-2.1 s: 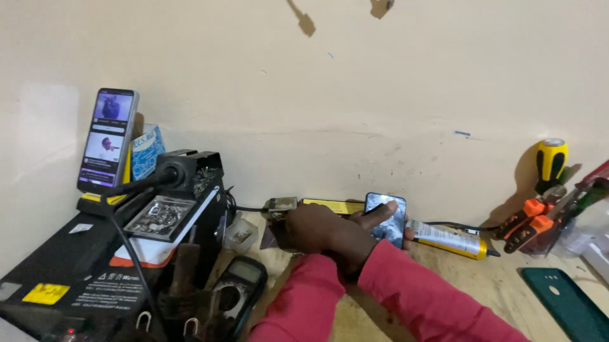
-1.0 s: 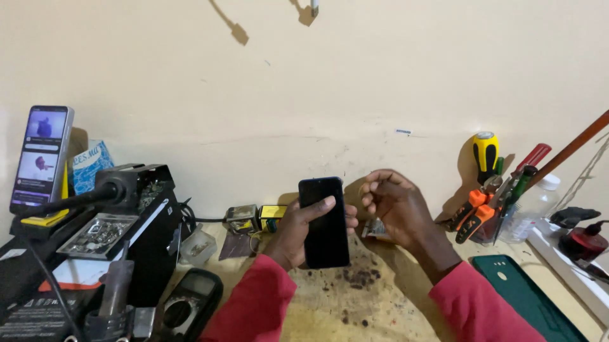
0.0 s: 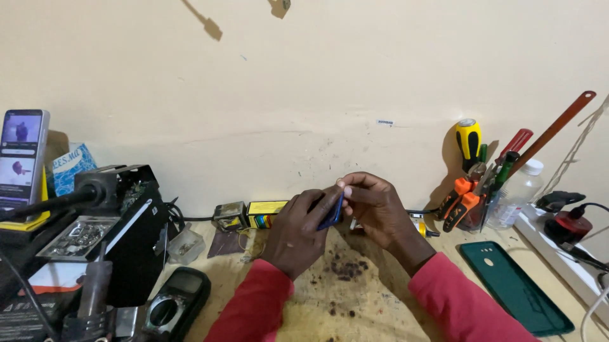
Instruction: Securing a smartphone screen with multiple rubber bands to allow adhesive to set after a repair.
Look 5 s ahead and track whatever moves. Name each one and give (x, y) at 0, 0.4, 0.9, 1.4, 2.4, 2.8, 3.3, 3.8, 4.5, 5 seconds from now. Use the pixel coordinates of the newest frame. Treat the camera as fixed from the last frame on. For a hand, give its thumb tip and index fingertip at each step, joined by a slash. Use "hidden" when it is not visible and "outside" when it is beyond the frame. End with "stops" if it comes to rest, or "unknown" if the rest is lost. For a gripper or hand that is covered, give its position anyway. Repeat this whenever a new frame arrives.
blue smartphone with black screen: (328, 211) (327, 210) (324, 213) (322, 208) (322, 212) (322, 211) (301, 219) (304, 229) (310, 234) (321, 246)
left hand: (325, 215)/(341, 185) (325, 216)/(340, 185) (334, 211)/(342, 190) (327, 208)/(332, 184) (325, 218)/(325, 207) (326, 217)/(327, 208) (303, 189)/(306, 172) (301, 189)/(304, 181) (484, 253)/(489, 251) (547, 310)/(535, 297)
right hand: (344, 192)/(339, 184) (343, 195)/(338, 186) (340, 197)/(338, 189) (330, 206)/(328, 194) (324, 206)/(315, 195) (324, 209)/(316, 202) (331, 202)/(326, 199) (294, 225)/(295, 222) (318, 243)/(308, 226) (314, 244)/(310, 236)

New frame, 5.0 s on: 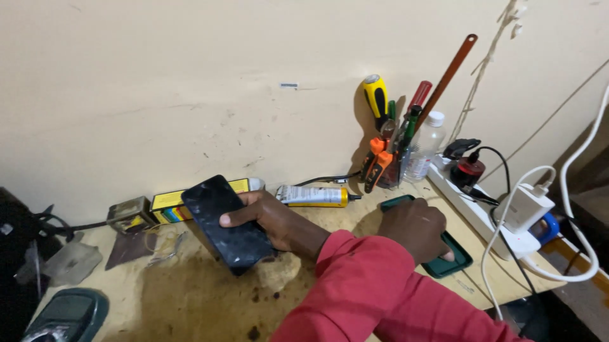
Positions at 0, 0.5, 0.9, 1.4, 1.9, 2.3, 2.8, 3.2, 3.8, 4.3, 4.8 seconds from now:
blue smartphone with black screen: (228, 225) (227, 226) (227, 227) (227, 212) (254, 188) (254, 194) (250, 198) (243, 197) (239, 197) (239, 198) (232, 200)
small SIM card tray: hidden hidden hidden (171, 132) (204, 168) (208, 168) (206, 172) (206, 174) hidden hidden hidden
left hand: (445, 246)/(437, 236) (440, 238)/(438, 234) (439, 234)/(457, 234) (173, 140)/(175, 126) (191, 168)/(196, 163) (201, 169)/(204, 164) (199, 170)/(201, 165) (202, 174)/(201, 169) (192, 166)/(200, 162) (194, 170)/(202, 154) (195, 163)/(204, 144)
right hand: (218, 225)/(216, 216) (219, 226)/(215, 216) (219, 227)/(214, 217) (216, 211)/(216, 204) (250, 169)/(245, 175) (249, 176)/(243, 181) (244, 179)/(236, 182) (233, 179)/(231, 186) (225, 178)/(228, 188) (226, 179)/(226, 187) (218, 179)/(215, 186)

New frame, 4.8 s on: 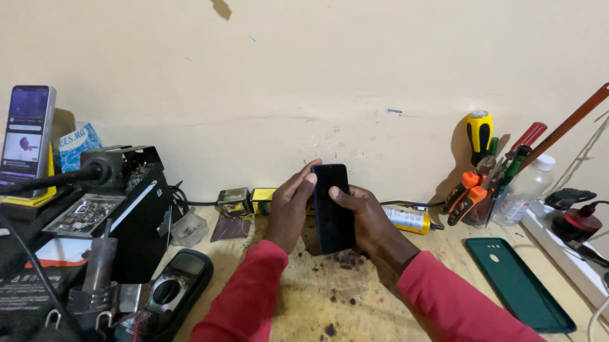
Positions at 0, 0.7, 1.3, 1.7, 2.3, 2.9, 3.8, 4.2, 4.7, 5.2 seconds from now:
blue smartphone with black screen: (334, 209) (314, 208) (312, 183) (311, 190) (313, 191) (312, 193) (307, 237) (295, 207) (290, 202) (325, 257)
yellow rubber band: hidden hidden hidden (317, 164) hidden hidden hidden (324, 171) (330, 168) (345, 216)
left hand: (313, 172)/(317, 157) (317, 175)/(323, 157) (320, 179)/(320, 154) (327, 178)/(335, 175) (326, 183)/(336, 188) (326, 184)/(335, 193) (334, 198)/(339, 213) (305, 168)/(321, 181) (287, 164)/(309, 168) (359, 217)/(367, 247)
right hand: (326, 189)/(319, 194) (326, 187)/(317, 195) (352, 183)/(340, 171) (318, 179)/(310, 171) (321, 180)/(316, 174) (330, 174)/(320, 169) (319, 190)/(325, 186) (351, 184)/(347, 179) (376, 167)/(368, 164) (329, 205)/(320, 201)

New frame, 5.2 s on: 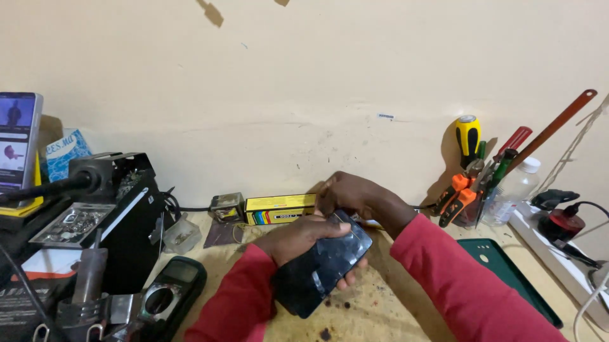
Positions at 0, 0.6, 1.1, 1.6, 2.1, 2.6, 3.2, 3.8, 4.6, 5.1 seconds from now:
blue smartphone with black screen: (322, 265) (307, 227) (296, 218) (285, 215) (308, 246) (306, 238) (298, 218) (284, 213) (312, 249) (303, 222)
yellow rubber band: (341, 222) (321, 185) (323, 185) (328, 183) (334, 205) (329, 195) (324, 183) (314, 179) (341, 217) (312, 181)
left hand: (354, 224)/(363, 255) (317, 189)/(329, 201) (296, 175)/(320, 184) (285, 170)/(301, 180) (328, 197)/(345, 219) (321, 205)/(332, 210) (304, 178)/(321, 185) (288, 172)/(293, 181) (342, 218)/(343, 232) (310, 183)/(317, 187)
right hand: (325, 211)/(315, 208) (343, 186)/(343, 181) (370, 176)/(372, 179) (384, 169)/(377, 173) (319, 205)/(309, 208) (312, 179)/(302, 178) (365, 186)/(358, 189) (367, 170)/(356, 176) (313, 200)/(314, 202) (322, 184)/(314, 171)

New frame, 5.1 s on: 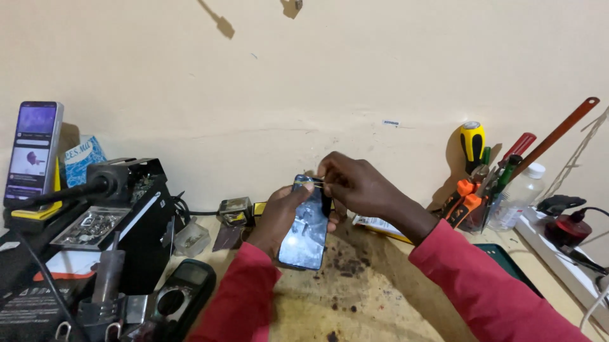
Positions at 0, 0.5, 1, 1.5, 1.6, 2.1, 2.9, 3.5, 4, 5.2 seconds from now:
yellow rubber band: (316, 183) (330, 188) (325, 184) (325, 186) (326, 185) (325, 187) (325, 189) (321, 188) (325, 190) (324, 193)
left hand: (314, 185)/(321, 190) (316, 184)/(319, 194) (314, 182)/(309, 193) (313, 183)/(313, 194) (315, 185)/(315, 195) (320, 182)/(325, 193) (312, 181)/(333, 196) (296, 177)/(324, 177) (305, 180)/(329, 186) (351, 230)/(332, 162)
right hand: (326, 187)/(318, 174) (359, 193)/(354, 188) (349, 191)/(347, 195) (343, 191)/(339, 186) (343, 190)/(340, 184) (342, 193)/(338, 186) (343, 188)/(340, 181) (340, 192)/(337, 184) (323, 189)/(319, 171) (329, 191)/(327, 177)

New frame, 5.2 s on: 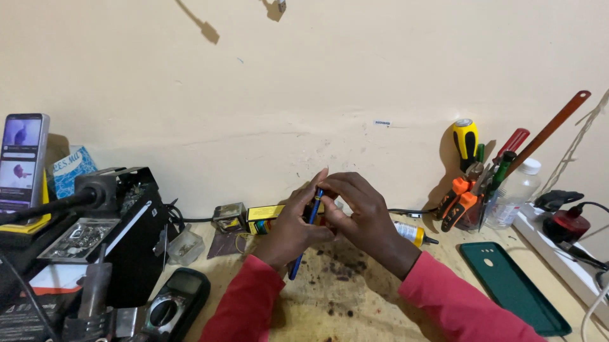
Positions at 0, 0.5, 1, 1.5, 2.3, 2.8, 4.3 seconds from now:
blue smartphone with black screen: (306, 231) (309, 215) (310, 215) (311, 216) (311, 215) (312, 215) (309, 203)
left hand: (346, 235)/(325, 167) (317, 225)/(319, 172) (319, 224)/(323, 174) (317, 225)/(322, 175) (319, 222)/(322, 176) (318, 221)/(321, 175) (323, 210)/(296, 164)
right hand: (322, 196)/(321, 182) (318, 198)/(317, 185) (322, 197)/(318, 185) (323, 195)/(318, 185) (325, 195)/(320, 186) (326, 193)/(320, 186) (334, 187)/(330, 186)

